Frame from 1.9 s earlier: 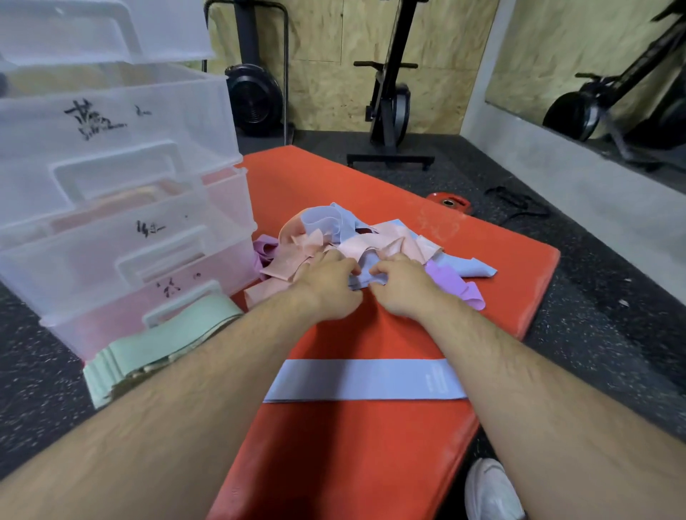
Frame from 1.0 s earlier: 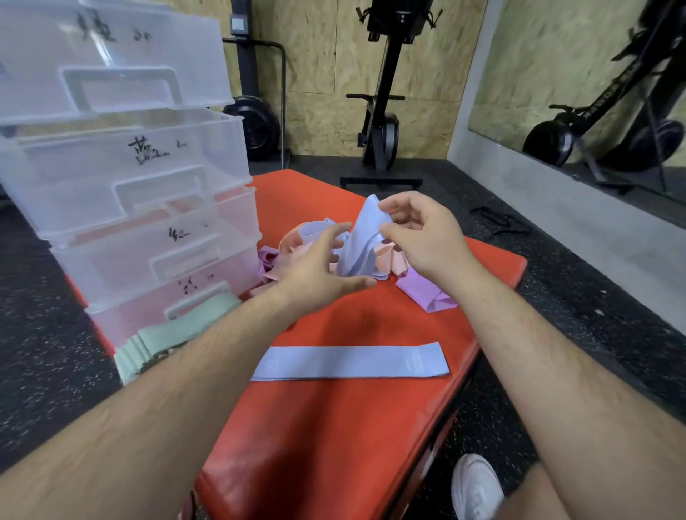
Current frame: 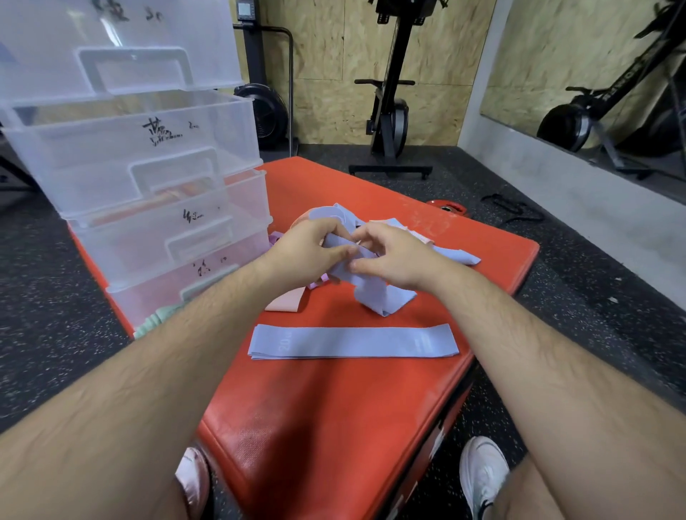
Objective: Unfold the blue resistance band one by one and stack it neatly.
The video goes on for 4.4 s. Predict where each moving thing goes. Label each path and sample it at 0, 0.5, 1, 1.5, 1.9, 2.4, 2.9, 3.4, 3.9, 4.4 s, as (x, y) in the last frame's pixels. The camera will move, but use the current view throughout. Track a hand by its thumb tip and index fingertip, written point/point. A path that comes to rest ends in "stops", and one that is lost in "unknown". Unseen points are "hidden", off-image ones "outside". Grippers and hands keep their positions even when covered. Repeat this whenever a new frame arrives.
blue resistance band: (367, 279) (366, 279) (356, 275) (356, 275) (353, 331) (359, 343) (371, 340) (374, 341) (352, 340) (352, 340)
blue resistance band: (331, 218) (331, 218) (331, 218) (331, 218) (331, 218) (331, 218) (331, 218) (331, 218) (331, 218) (356, 221)
left hand: (356, 245)/(348, 244) (329, 250)/(339, 232) (313, 241)/(321, 229) (261, 252)/(266, 243) (262, 317)/(275, 312) (311, 357)/(311, 332) (332, 363)/(333, 329) (342, 359)/(351, 333) (347, 263)/(345, 257) (350, 226)/(366, 208)
right hand: (349, 265)/(348, 247) (346, 258)/(360, 245) (340, 264)/(349, 251) (417, 286)/(421, 275) (423, 331)/(421, 320) (420, 367)/(400, 323) (440, 364)/(414, 317) (435, 366)/(419, 329) (365, 258)/(356, 246) (358, 244)/(353, 231)

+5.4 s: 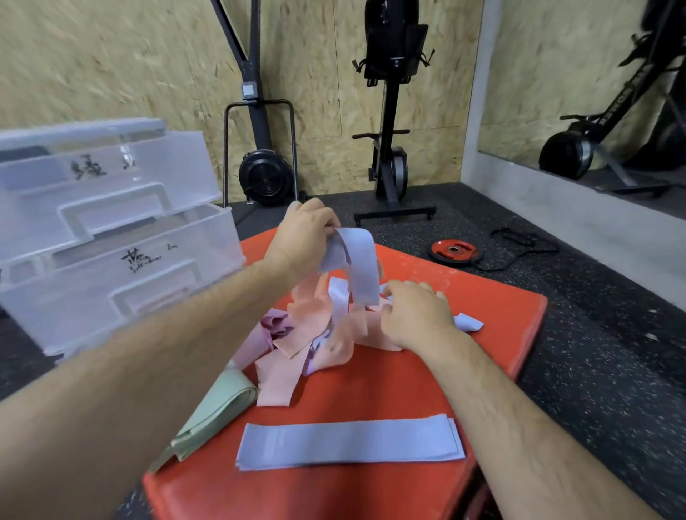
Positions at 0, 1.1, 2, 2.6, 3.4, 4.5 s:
blue resistance band: (357, 255) (369, 297) (381, 351) (358, 372) (312, 397) (336, 486)
left hand: (324, 225)/(334, 232) (359, 266)/(354, 232) (383, 330)/(376, 284) (346, 287)/(345, 303) (247, 361)/(244, 345) (275, 460)/(284, 431)
right hand: (391, 305)/(386, 291) (380, 254)/(377, 230) (398, 272)/(397, 253) (362, 320)/(370, 321) (375, 395)/(383, 381) (409, 485)/(390, 425)

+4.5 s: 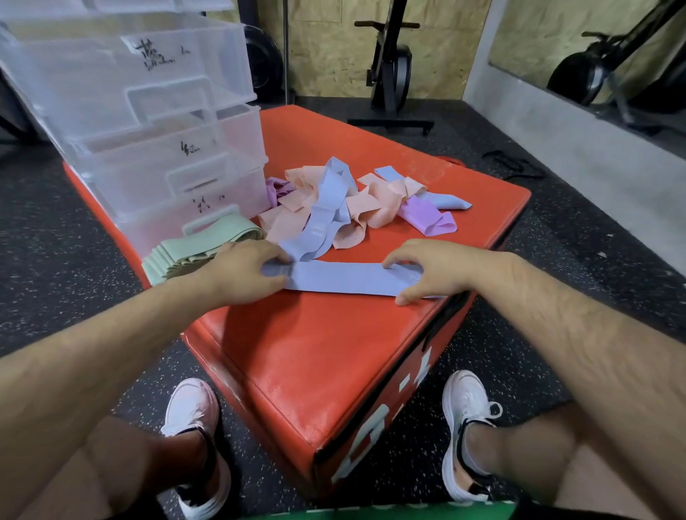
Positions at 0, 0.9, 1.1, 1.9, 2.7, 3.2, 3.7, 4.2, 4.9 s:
blue resistance band: (345, 278) (354, 273) (353, 272) (336, 259) (336, 259) (336, 259) hidden hidden hidden
blue resistance band: (324, 218) (324, 218) (324, 218) (323, 205) (304, 191) (313, 161) (351, 259) (356, 271) (358, 272)
left hand: (287, 274)/(291, 263) (302, 287)/(298, 263) (305, 283)/(292, 260) (309, 233)/(313, 233) (295, 143)/(292, 149) (246, 118)/(249, 125) (263, 244)/(269, 228) (288, 267)/(291, 254) (352, 264)/(347, 242)
right hand: (396, 303)/(384, 266) (418, 289)/(402, 261) (412, 291)/(402, 256) (327, 220)/(327, 230) (311, 185)/(306, 173) (354, 197)/(357, 191) (413, 255)/(412, 249) (411, 268)/(401, 253) (404, 255)/(398, 240)

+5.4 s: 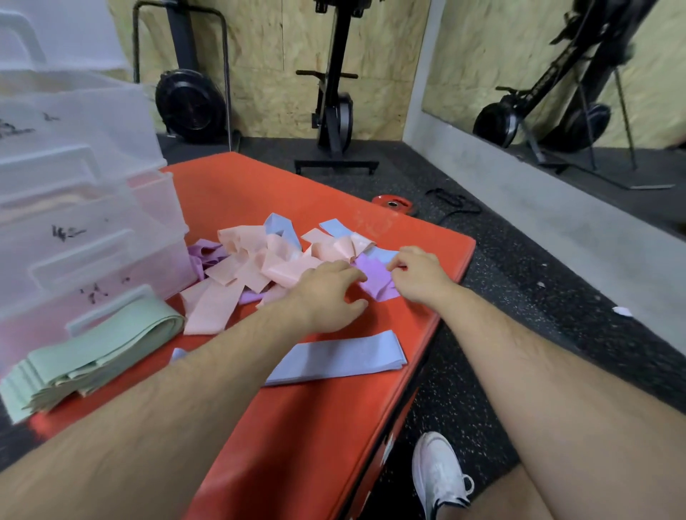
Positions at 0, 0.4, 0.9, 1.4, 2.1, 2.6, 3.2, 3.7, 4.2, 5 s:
blue resistance band: (381, 255) (377, 247) (340, 207) (297, 265) (265, 276) (292, 320) (303, 357) (320, 356) (292, 362) (292, 362)
blue resistance band: (282, 228) (282, 228) (282, 228) (282, 228) (282, 228) (282, 228) (282, 228) (282, 228) (282, 228) (292, 239)
left hand: (363, 299)/(364, 278) (357, 288)/(359, 268) (343, 222)/(316, 185) (258, 249)/(270, 242) (212, 257)/(225, 256) (206, 311)/(218, 303) (226, 353)/(234, 335) (303, 381)/(313, 345) (302, 338)/(299, 310) (288, 233)/(300, 232)
right hand: (400, 273)/(387, 275) (401, 266)/(384, 265) (367, 196)/(350, 173) (311, 251)/(300, 241) (295, 281)/(296, 260) (356, 302)/(355, 296) (365, 311)/(351, 316) (361, 382)/(345, 334) (328, 331)/(323, 301) (314, 252)/(315, 238)

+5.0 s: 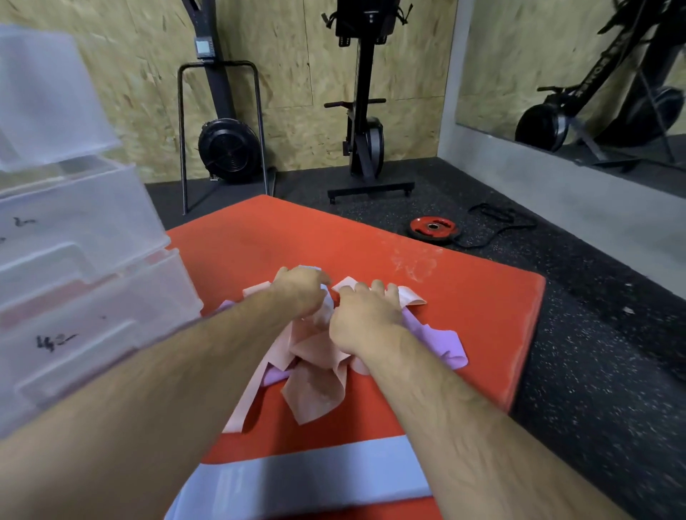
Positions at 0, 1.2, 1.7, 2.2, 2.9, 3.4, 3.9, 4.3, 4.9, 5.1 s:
blue resistance band: (323, 294) (335, 255) (333, 392) (329, 396) (321, 433) (281, 430) (287, 406) (311, 448) (337, 485) (341, 484)
stack of blue resistance bands: (311, 478) (311, 478) (311, 478) (311, 478) (311, 478) (311, 478) (311, 478) (311, 478) (311, 478) (341, 483)
left hand: (317, 289)/(331, 284) (317, 118)/(328, 128) (316, 300)/(319, 280) (299, 323)/(297, 312) (260, 345)/(273, 342) (196, 380)/(217, 356) (153, 385)/(161, 366) (162, 442)/(167, 439) outside/(245, 467) outside/(289, 450)
right hand: (346, 316)/(348, 296) (357, 233)/(356, 221) (339, 293)/(343, 282) (319, 337)/(317, 305) (259, 387)/(268, 375) (247, 410)/(247, 394) (374, 421)/(385, 406) (443, 423)/(426, 400) (429, 470)/(412, 420) (435, 519)/(404, 426)

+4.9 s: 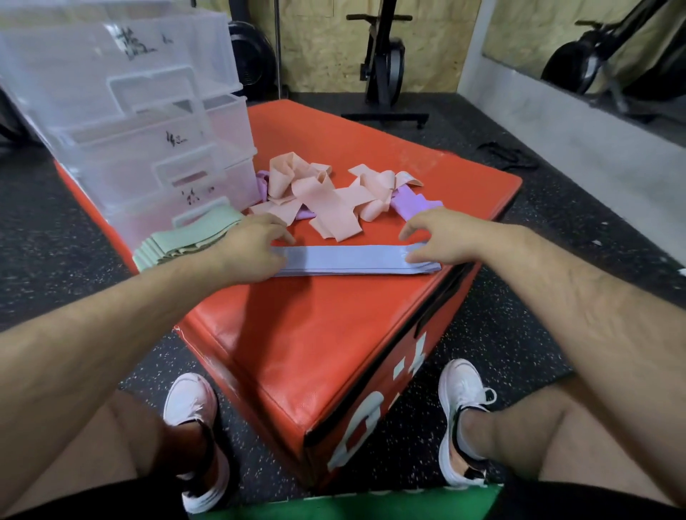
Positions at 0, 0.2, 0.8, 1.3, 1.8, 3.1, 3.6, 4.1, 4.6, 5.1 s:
blue resistance band: (349, 258) (352, 258) (358, 258) (372, 259) (375, 258) hidden hidden hidden hidden hidden
stack of blue resistance bands: (349, 261) (352, 260) (358, 260) (370, 260) (370, 260) (368, 235) (360, 221) (360, 187) (369, 167) (348, 250)
left hand: (286, 260)/(290, 249) (322, 281)/(318, 243) (322, 281)/(324, 248) (364, 274)/(370, 256) (364, 275)/(370, 257) (400, 225)/(400, 224) (283, 254)/(283, 251) (387, 202)/(363, 155) (302, 227)/(295, 199) (284, 266)/(283, 247)
right hand: (408, 259)/(401, 238) (408, 283)/(395, 242) (404, 273)/(398, 234) (429, 260)/(433, 259) (418, 254)/(424, 250) (435, 179)/(427, 172) (444, 169)/(446, 173) (387, 134)/(396, 143) (430, 135)/(437, 131) (413, 239)/(419, 235)

